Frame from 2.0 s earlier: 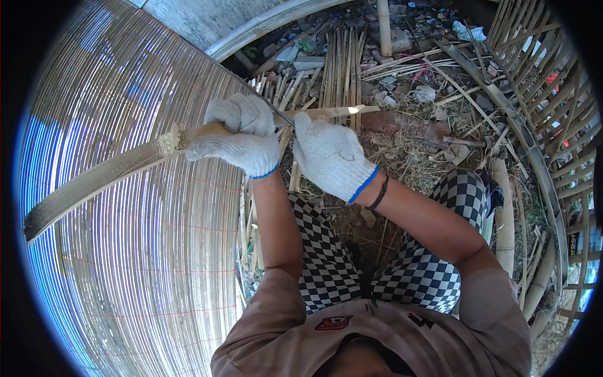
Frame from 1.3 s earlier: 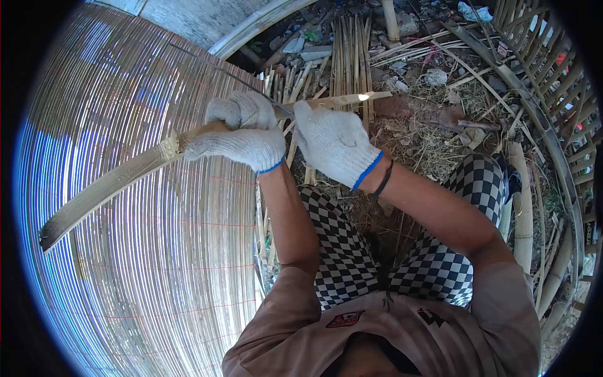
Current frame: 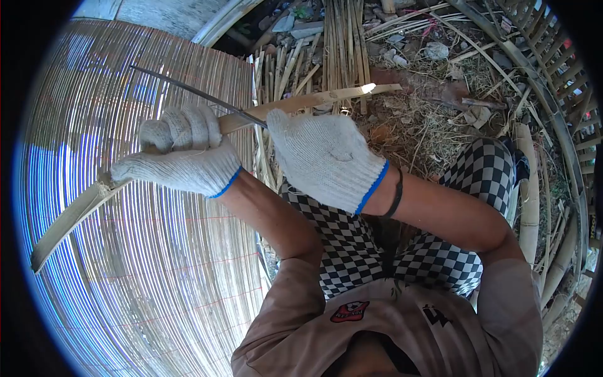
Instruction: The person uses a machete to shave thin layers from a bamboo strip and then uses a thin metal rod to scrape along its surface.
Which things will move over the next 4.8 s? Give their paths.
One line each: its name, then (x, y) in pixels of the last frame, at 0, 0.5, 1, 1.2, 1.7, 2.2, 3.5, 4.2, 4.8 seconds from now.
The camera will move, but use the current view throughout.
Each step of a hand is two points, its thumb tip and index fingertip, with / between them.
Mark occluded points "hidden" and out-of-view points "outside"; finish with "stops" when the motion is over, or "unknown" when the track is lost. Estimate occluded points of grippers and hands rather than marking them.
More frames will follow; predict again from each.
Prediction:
long flat bamboo strip: (188, 135) (189, 127) (203, 127) (213, 123) (217, 124) (221, 124) (228, 120) (230, 120) (226, 124)
steel machete: (231, 108) (230, 98) (257, 93) (274, 81) (251, 104) (275, 95) (298, 92) (350, 89) (365, 88)
left hand: (115, 189)/(172, 163) (121, 171)/(176, 148) (126, 170)/(177, 149) (126, 176)/(177, 155) (127, 179)/(173, 155) (126, 182)/(172, 157) (130, 163)/(175, 150) (129, 162)/(181, 152) (130, 160)/(174, 158)
right hand: (289, 155)/(287, 128) (289, 138)/(292, 125) (299, 128)/(301, 115) (311, 121)/(315, 112) (304, 134)/(307, 123) (325, 124)/(327, 117) (339, 120)/(343, 113) (365, 116)/(368, 114) (374, 113)/(377, 112)

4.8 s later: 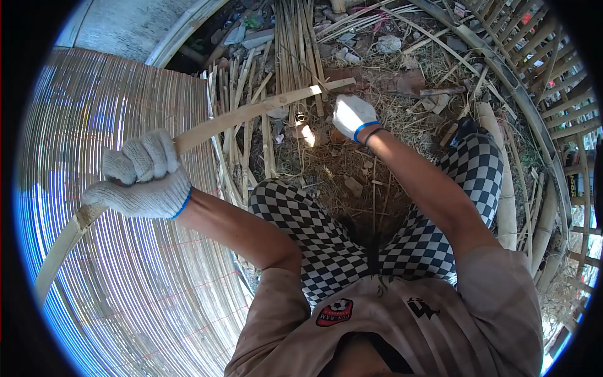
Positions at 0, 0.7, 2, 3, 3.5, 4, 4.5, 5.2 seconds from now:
long flat bamboo strip: (183, 142) (177, 153) (131, 127) (143, 176) (153, 166) (164, 151) (169, 155) (158, 161)
steel machete: (323, 86) (337, 91) (226, 76) (215, 115) (227, 110) (289, 89) (281, 86) (334, 84)
left hand: (85, 201)/(131, 191) (85, 220)/(127, 202) (137, 122)/(152, 93) (128, 164)/(169, 157) (130, 164)/(169, 156) (123, 163)/(167, 158) (125, 167)/(168, 163) (109, 182)/(150, 176)
right hand: (335, 110)/(338, 109) (353, 108)/(356, 103) (277, 94)/(284, 86) (265, 140)/(272, 131) (279, 128)/(285, 123) (316, 113)/(321, 108) (312, 108)/(317, 104) (344, 106)/(348, 103)

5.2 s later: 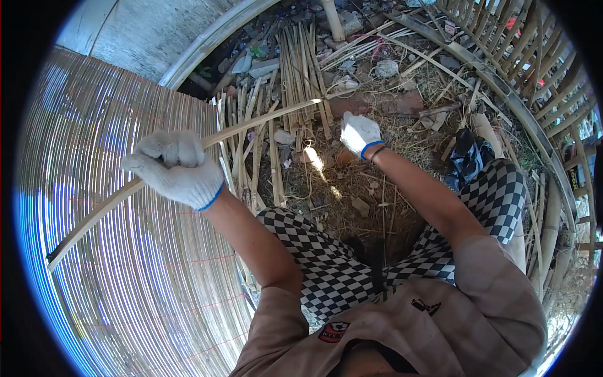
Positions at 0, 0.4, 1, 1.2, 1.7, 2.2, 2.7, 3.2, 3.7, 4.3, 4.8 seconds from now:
long flat bamboo strip: (170, 160) (137, 82) (158, 29) (160, 22) (160, 27) (165, 22) (160, 9) (157, 22) (152, 38) (160, 30) (165, 15)
steel machete: (334, 107) (314, 100) (279, 68) (311, 78) (323, 92) (338, 105) (354, 116) (317, 86) (326, 97) (331, 99) (346, 100)
left hand: (120, 172)/(160, 173) (55, 74)/(85, 72) unknown
right hand: (344, 128)/(348, 125) (327, 126)/(333, 124) (306, 99)/(310, 96) (323, 108)/(325, 110) (331, 116)/(335, 113) (341, 119)/(345, 120) (359, 141)/(360, 141) (328, 109)/(330, 113) (336, 120)/(336, 115) (341, 119)/(344, 118) (354, 124)/(357, 129)

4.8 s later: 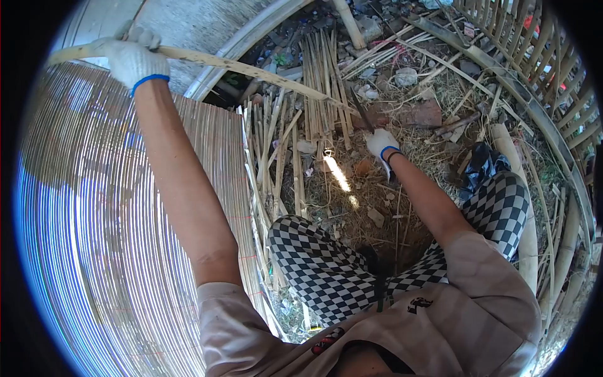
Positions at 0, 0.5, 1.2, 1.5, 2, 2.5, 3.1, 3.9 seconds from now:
long flat bamboo strip: (174, 53) (184, 29) (208, 20) (221, 25) (200, 33) (205, 34) (192, 40) (176, 63)
steel machete: (363, 113) (252, 14) outside (230, 17) (215, 9) (222, 26) (234, 40) (249, 65)
left hand: (93, 47)/(134, 22) (124, 7)/(141, 6) outside outside (120, 3)/(129, 4) (126, 6)/(125, 9) (124, 25)/(147, 24) (114, 47)/(123, 52)
right hand: (370, 137)/(374, 141) (283, 49)/(291, 50) (243, 24)/(263, 20) (250, 32)/(270, 31) (241, 27)/(260, 25) (246, 52)/(268, 49) (264, 71)/(277, 71) (281, 95)/(286, 92)

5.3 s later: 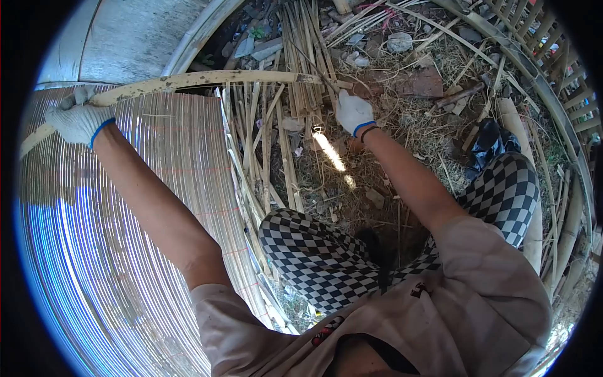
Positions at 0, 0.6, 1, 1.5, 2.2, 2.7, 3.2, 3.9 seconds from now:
long flat bamboo strip: (132, 90) (119, 73) (93, 19) outside outside outside outside outside
steel machete: (322, 77) (360, 95) (308, 1) outside outside outside outside outside
left hand: (59, 106)/(67, 110) (46, 101)/(60, 82) unknown
right hand: (343, 103)/(346, 102) (372, 116)/(375, 116) (340, 23)/(349, 42) outside outside outside outside outside

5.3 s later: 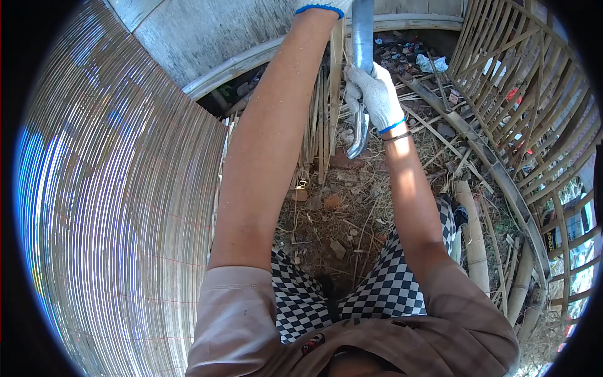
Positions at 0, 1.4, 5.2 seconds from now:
long flat bamboo strip: (337, 33) (278, 34) (259, 63)
steel machete: (363, 45) (338, 116) (336, 87)
right hand: (348, 69)/(348, 74) (336, 140)/(343, 146) (349, 103)/(343, 107)

